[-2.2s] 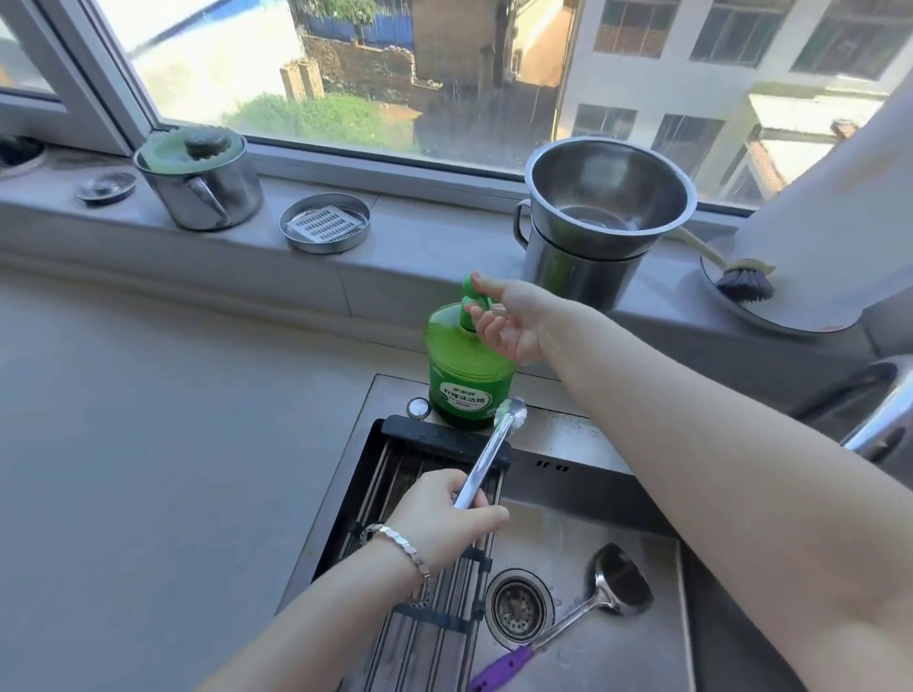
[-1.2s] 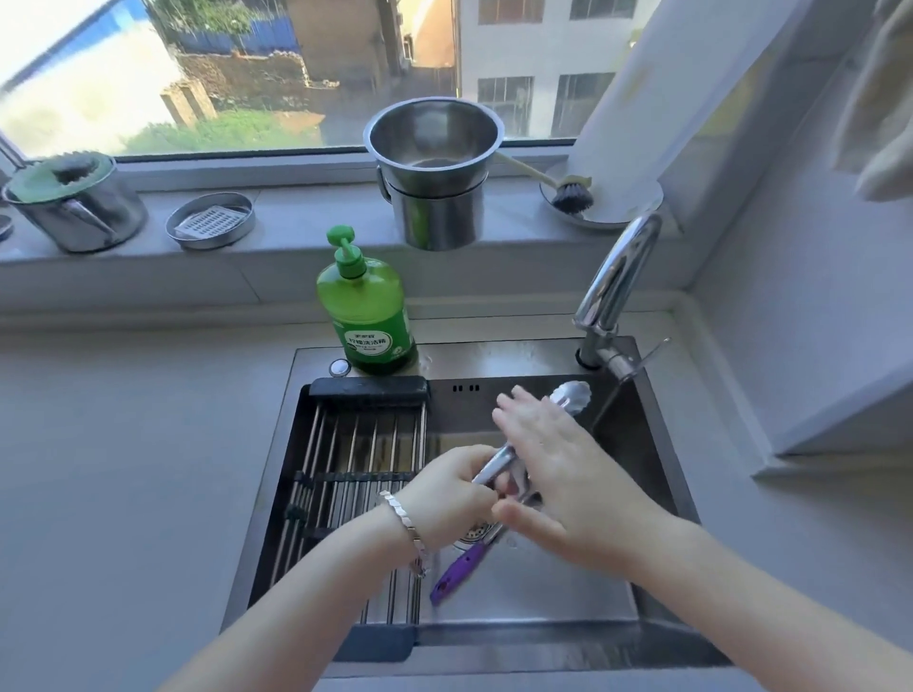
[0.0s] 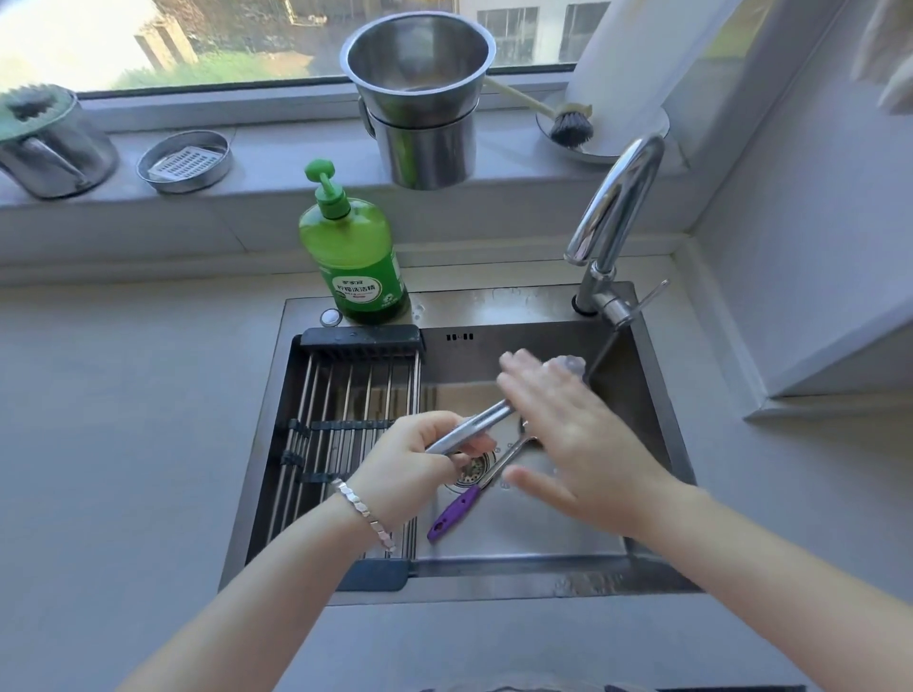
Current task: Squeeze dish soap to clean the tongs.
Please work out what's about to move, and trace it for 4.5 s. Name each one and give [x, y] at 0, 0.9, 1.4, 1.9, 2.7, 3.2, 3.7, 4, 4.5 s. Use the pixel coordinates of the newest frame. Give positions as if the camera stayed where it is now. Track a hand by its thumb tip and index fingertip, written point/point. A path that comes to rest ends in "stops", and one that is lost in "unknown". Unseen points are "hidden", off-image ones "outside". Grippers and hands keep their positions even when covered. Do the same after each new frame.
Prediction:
metal tongs: [495, 415] [464, 414] [503, 401] [475, 426] [448, 457] [471, 445] [527, 438] [506, 489] [499, 455]
left hand: [455, 464]/[491, 450] [468, 493]/[515, 436] [469, 501]/[508, 451] [411, 448]/[452, 425] [456, 508]/[461, 468] [481, 498]/[465, 524] [509, 536]/[485, 483] [489, 510]/[487, 444] [502, 472]/[470, 496]
right hand: [488, 443]/[502, 373] [459, 491]/[460, 377] [436, 553]/[438, 429] [498, 461]/[514, 365] [560, 463]/[532, 456] [539, 438]/[545, 409] [497, 456]/[497, 470] [520, 501]/[531, 510] [571, 468]/[521, 418]

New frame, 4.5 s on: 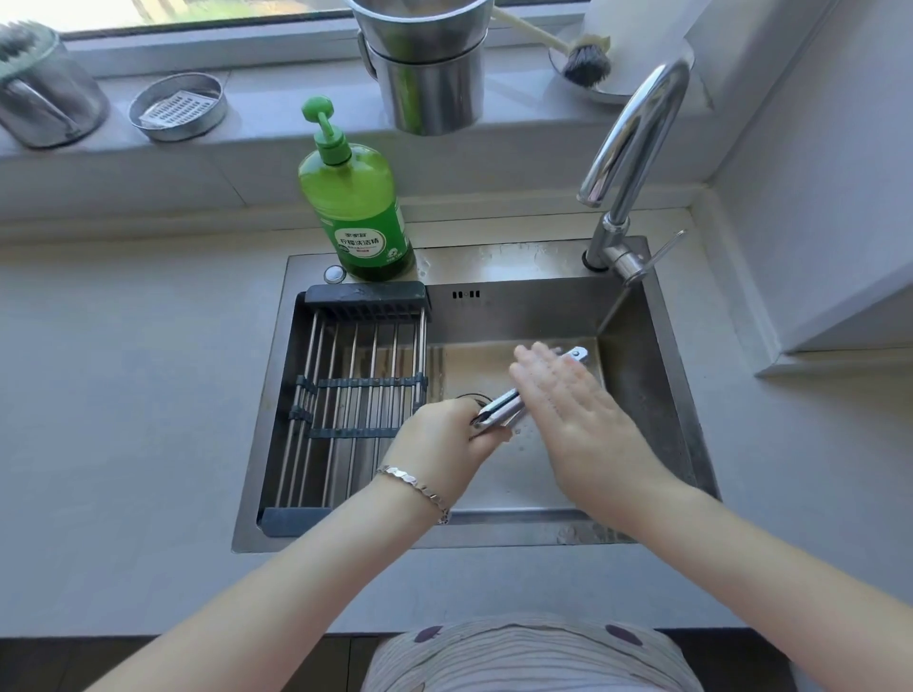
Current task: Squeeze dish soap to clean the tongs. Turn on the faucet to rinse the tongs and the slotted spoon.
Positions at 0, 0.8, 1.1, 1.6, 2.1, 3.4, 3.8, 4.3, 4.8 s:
metal tongs: [506, 404] [479, 401] [484, 407] [485, 445] [495, 427] [552, 314] [555, 295] [537, 295] [520, 325]
left hand: [510, 420]/[477, 443] [479, 412]/[456, 431] [492, 426]/[451, 440] [480, 427]/[485, 479] [491, 448]/[485, 475] [548, 307]/[540, 359] [545, 290]/[532, 344] [527, 290]/[517, 348] [510, 316]/[520, 374]
right hand: [580, 416]/[529, 368] [553, 409]/[498, 363] [565, 411]/[503, 367] [547, 450]/[480, 406] [565, 422]/[505, 375] [670, 231]/[660, 276] [673, 240]/[649, 269] [674, 252]/[645, 278] [549, 249]/[528, 264]

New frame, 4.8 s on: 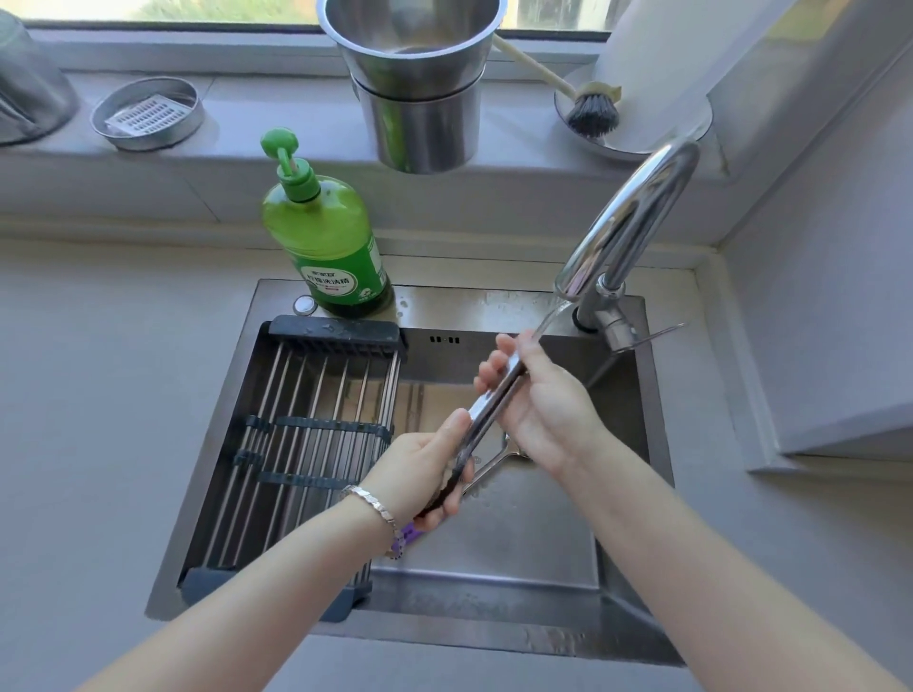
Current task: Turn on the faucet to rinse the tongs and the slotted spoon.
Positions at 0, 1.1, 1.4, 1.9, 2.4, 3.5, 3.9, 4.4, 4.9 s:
metal tongs: [479, 417] [522, 379] [566, 354] [522, 366] [500, 386] [576, 446] [501, 420] [504, 397] [503, 397]
left hand: [468, 406]/[471, 477] [517, 405]/[515, 407] [564, 382]/[522, 393] [491, 392]/[511, 381] [500, 435]/[486, 416] [537, 408]/[538, 396] [443, 359]/[466, 387] [472, 364]/[484, 363] [480, 384]/[480, 397]
right hand: [524, 328]/[497, 345] [538, 329]/[536, 337] [579, 318]/[589, 312] [548, 318]/[553, 322] [540, 308]/[515, 322] [594, 452]/[581, 448] [509, 420]/[510, 420] [511, 410]/[504, 391] [515, 418]/[485, 415]

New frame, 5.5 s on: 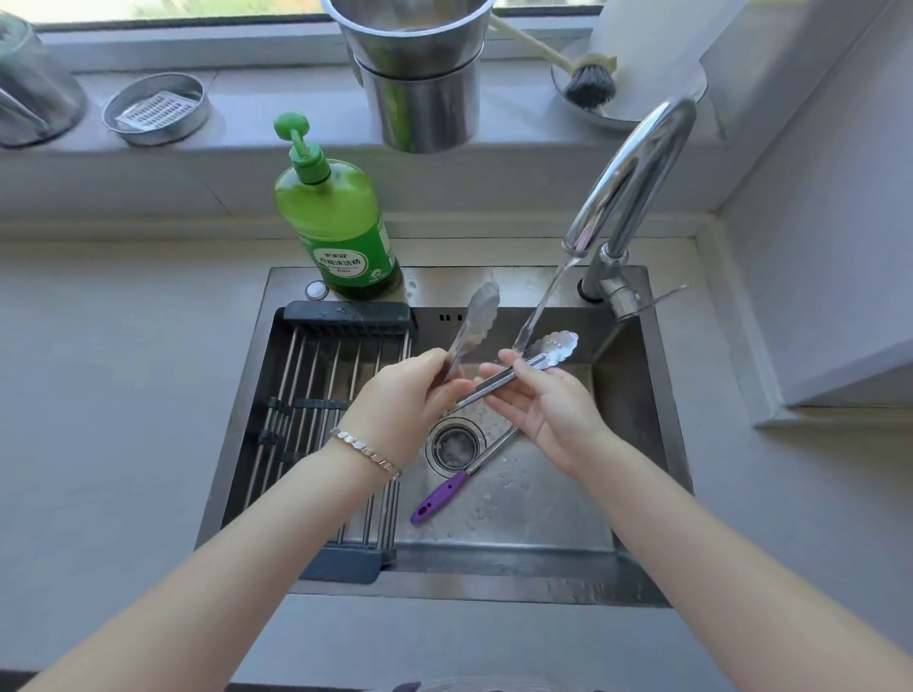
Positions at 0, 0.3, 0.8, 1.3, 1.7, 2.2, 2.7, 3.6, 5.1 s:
metal tongs: [485, 364] [459, 376] [530, 372] [465, 406] [435, 440] [414, 449] [441, 459] [468, 423] hidden
purple-handled metal spoon: [489, 452] [489, 452] [489, 452] [489, 452] [489, 452] [495, 452] [527, 413] [562, 412] [490, 367]
left hand: [469, 375]/[457, 376] [446, 353]/[447, 371] [549, 345]/[552, 347] [490, 352]/[498, 345] [448, 394]/[450, 381] [429, 407]/[434, 395] [513, 398]/[514, 390] [502, 329]/[515, 344] [428, 425]/[405, 443]
right hand: [511, 357]/[495, 356] [500, 353]/[480, 372] [532, 394]/[517, 411] [547, 448]/[536, 460] [479, 468]/[482, 471] [497, 448]/[488, 448] [526, 410]/[527, 405] [568, 406]/[545, 397] [527, 398]/[498, 369]

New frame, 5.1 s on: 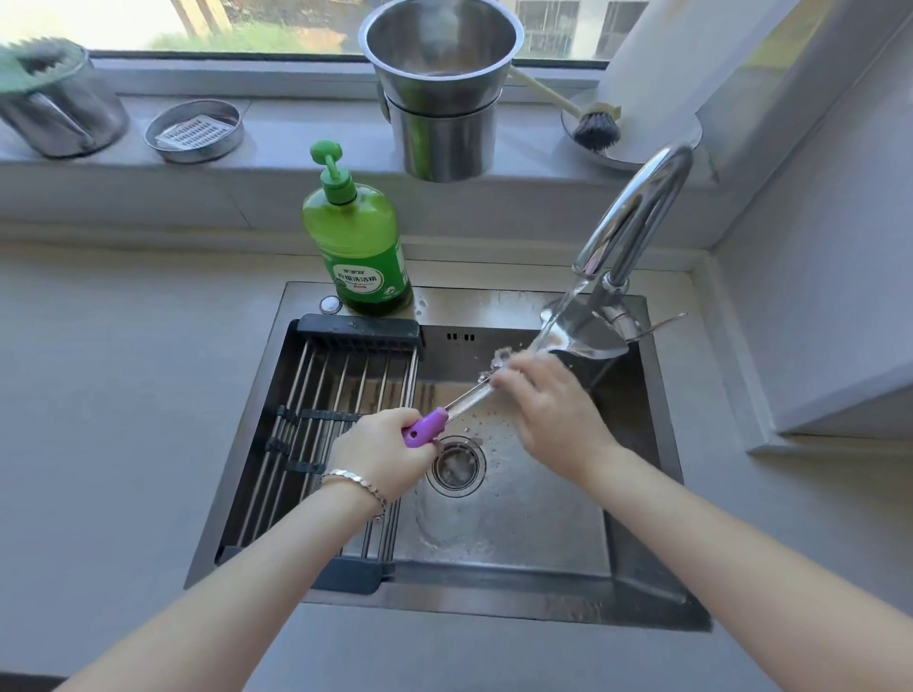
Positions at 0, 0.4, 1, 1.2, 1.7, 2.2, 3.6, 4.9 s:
metal tongs: hidden hidden [247, 524] [249, 468] [217, 512] [193, 498] hidden [465, 402]
purple-handled metal spoon: [499, 380] [488, 380] [468, 424] [474, 446] [484, 464] [450, 431] [630, 354] [559, 405]
left hand: [437, 434]/[415, 449] [412, 438]/[390, 455] [387, 468]/[369, 476] [370, 494]/[357, 481] [389, 476]/[376, 481] [342, 453]/[333, 456] [503, 396]/[492, 400] [493, 362]/[498, 334]
right hand: [532, 411]/[506, 383] [521, 387]/[514, 361] [525, 351]/[541, 336] [552, 376]/[541, 414] [562, 459]/[560, 445] [472, 463]/[482, 406] [656, 335]/[650, 324] [578, 440]/[579, 438]

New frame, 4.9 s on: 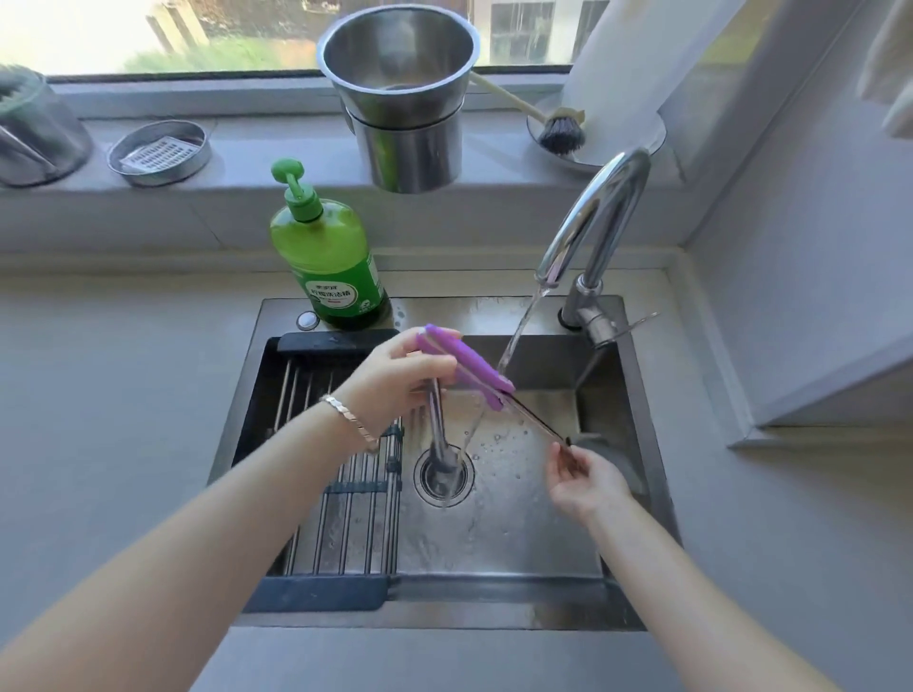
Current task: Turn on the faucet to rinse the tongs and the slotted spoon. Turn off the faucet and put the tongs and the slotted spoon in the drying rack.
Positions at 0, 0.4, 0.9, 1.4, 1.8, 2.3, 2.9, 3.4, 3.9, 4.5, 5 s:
metal tongs: [437, 417] [496, 462] hidden hidden hidden hidden [465, 459] [466, 484] [445, 470] [312, 459] [336, 479]
purple-handled metal spoon: [532, 414] [500, 401] [512, 413] [494, 384] [470, 411] [491, 440] [584, 516] [606, 534] [585, 517] [481, 480] [450, 496]
left hand: [462, 375]/[466, 346] [537, 350]/[521, 365] [545, 372]/[543, 380] [517, 355]/[511, 351] [498, 365]/[471, 386] [529, 418]/[491, 434] [461, 465]/[478, 475] [466, 501]/[461, 470] [431, 479]/[439, 453] [316, 484]/[329, 466] [321, 495]/[326, 468]
right hand: [559, 446]/[558, 443] [499, 486]/[484, 497] [611, 444]/[598, 444] [612, 325]/[636, 320] [600, 336]/[614, 339] [479, 436]/[474, 464] [577, 539]/[586, 544] [604, 569]/[594, 508] [585, 512]/[561, 497] [478, 486]/[471, 482] [446, 501]/[437, 487]

